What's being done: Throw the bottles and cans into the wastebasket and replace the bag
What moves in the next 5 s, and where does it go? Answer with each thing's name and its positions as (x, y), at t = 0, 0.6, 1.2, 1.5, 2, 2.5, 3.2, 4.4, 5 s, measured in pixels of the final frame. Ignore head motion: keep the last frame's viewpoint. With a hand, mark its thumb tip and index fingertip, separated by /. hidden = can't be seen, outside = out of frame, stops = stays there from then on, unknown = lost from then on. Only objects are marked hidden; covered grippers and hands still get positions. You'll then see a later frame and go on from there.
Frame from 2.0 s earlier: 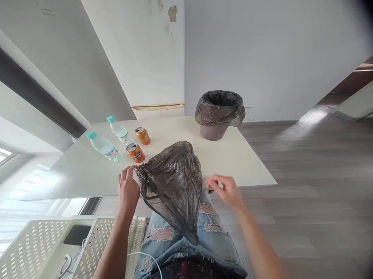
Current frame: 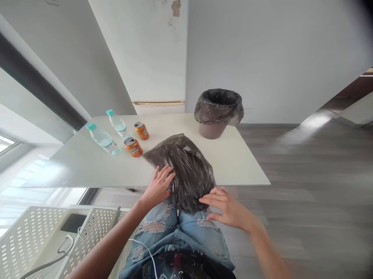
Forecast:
black plastic trash bag: (186, 170) (181, 171) (177, 164) (180, 159) (183, 154) (185, 155) (183, 176) (178, 158) (179, 155)
left hand: (168, 187)/(176, 176) (162, 186)/(172, 174) (154, 167)/(156, 172) (161, 152)/(159, 150) (182, 162)/(180, 149) (177, 159)/(175, 144) (161, 186)/(175, 181) (168, 163)/(172, 162) (181, 162)/(182, 152)
right hand: (207, 214)/(200, 198) (217, 183)/(212, 168) (205, 166)/(203, 168) (203, 157)/(200, 154) (189, 161)/(182, 151) (198, 157)/(199, 147) (208, 183)/(200, 166) (188, 163)/(183, 160) (183, 155)/(180, 148)

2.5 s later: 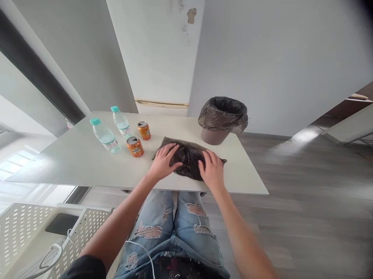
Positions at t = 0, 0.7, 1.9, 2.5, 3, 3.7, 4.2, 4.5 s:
black plastic trash bag: (189, 159) (186, 180) (181, 161) (181, 158) (184, 158) (185, 158) (185, 157) (188, 155)
left hand: (181, 162)/(179, 147) (163, 188)/(177, 184) (170, 165)/(175, 164) (183, 165)/(184, 155) (182, 157)/(178, 146) (182, 160)/(181, 150) stops
right hand: (201, 161)/(203, 152) (210, 189)/(204, 171) (191, 167)/(186, 163) (186, 158)/(183, 151) (189, 157)/(188, 150) (190, 156)/(190, 148) (191, 156)/(190, 149) (183, 158)/(180, 149)

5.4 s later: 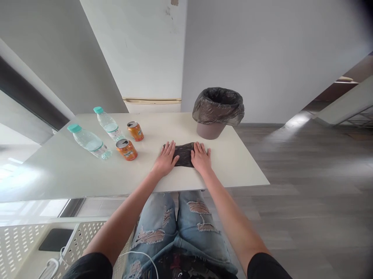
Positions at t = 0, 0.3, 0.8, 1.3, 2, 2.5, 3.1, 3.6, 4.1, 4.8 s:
black plastic trash bag: (184, 155) (177, 154) (177, 154) (175, 171) (173, 164) (173, 162) (169, 163) (209, 158) (231, 160) (234, 161)
left hand: (178, 157)/(176, 145) (161, 149)/(165, 146) (150, 150)/(154, 150) (154, 182)/(171, 173) (162, 165)/(168, 154) (172, 167)/(174, 156) (154, 162)/(158, 159) (148, 167)/(151, 163) stops
right hand: (193, 150)/(194, 144) (189, 152)/(187, 153) (165, 177)/(162, 170) (180, 194)/(173, 189) (182, 156)/(184, 151) (175, 163)/(174, 154) (166, 176)/(167, 159) (211, 166)/(211, 157) (233, 169)/(232, 157) (231, 170)/(231, 159)

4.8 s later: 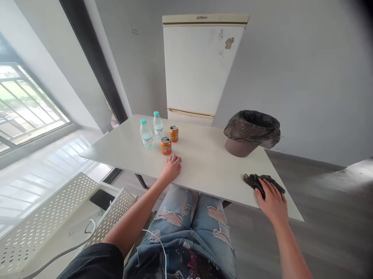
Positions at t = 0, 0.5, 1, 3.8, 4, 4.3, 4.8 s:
clear plastic bottle with teal cap: (158, 126) (158, 126) (158, 126) (158, 126) (157, 126) (168, 90) (204, 124)
left hand: (177, 164)/(181, 162) (177, 164)/(180, 163) (178, 163)/(180, 162) (174, 100)/(169, 92) (164, 118)/(163, 115) (170, 84)/(165, 75) (209, 118)/(211, 112)
right hand: (257, 189)/(259, 179) (256, 187)/(256, 179) (264, 160)/(266, 148) (225, 168)/(223, 169) stops

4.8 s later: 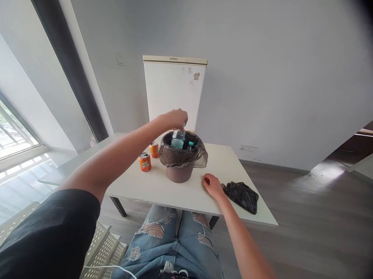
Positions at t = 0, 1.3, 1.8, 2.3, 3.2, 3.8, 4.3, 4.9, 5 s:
orange soda can: (145, 163) (170, 131) hidden hidden hidden hidden hidden hidden hidden
orange soda can: (154, 150) (154, 150) (154, 150) (156, 136) (183, 148) hidden hidden hidden hidden
black plastic bin liner: (182, 155) (182, 155) (182, 155) (182, 155) (182, 156) (183, 133) (182, 138) stops
left hand: (181, 132)/(183, 128) (167, 121)/(166, 120) (163, 125)/(161, 124) (157, 132)/(154, 127) (165, 150)/(162, 153) (148, 110)/(146, 114) (149, 133)/(154, 132) (176, 110)/(176, 116) (177, 111)/(180, 116)
right hand: (205, 180)/(204, 182) (204, 181)/(204, 183) (204, 181)/(204, 182) (204, 180)/(204, 182) (217, 163)/(208, 168) (227, 125)/(229, 130) (206, 148)/(207, 144) (196, 117)/(197, 119) (193, 119)/(193, 118)

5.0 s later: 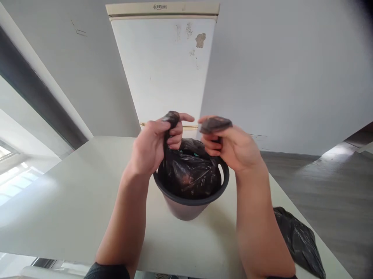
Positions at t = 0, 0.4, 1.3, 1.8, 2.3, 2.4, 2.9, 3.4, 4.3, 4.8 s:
left hand: (176, 111)/(183, 121) (189, 122)/(186, 120) (184, 134)/(189, 135) (190, 141)/(181, 156) (190, 127)/(183, 140) (185, 123)/(182, 134) (188, 128)/(189, 135) (201, 140)/(195, 140) (193, 136)/(189, 133) (185, 135)/(190, 144)
right hand: (214, 127)/(211, 122) (201, 122)/(209, 122) (191, 147)/(193, 145) (203, 142)/(194, 149) (197, 143)/(190, 147) (200, 140)/(195, 144) (200, 128)/(204, 123) (191, 135)/(189, 135) (191, 130)/(191, 136) (193, 142)/(198, 134)

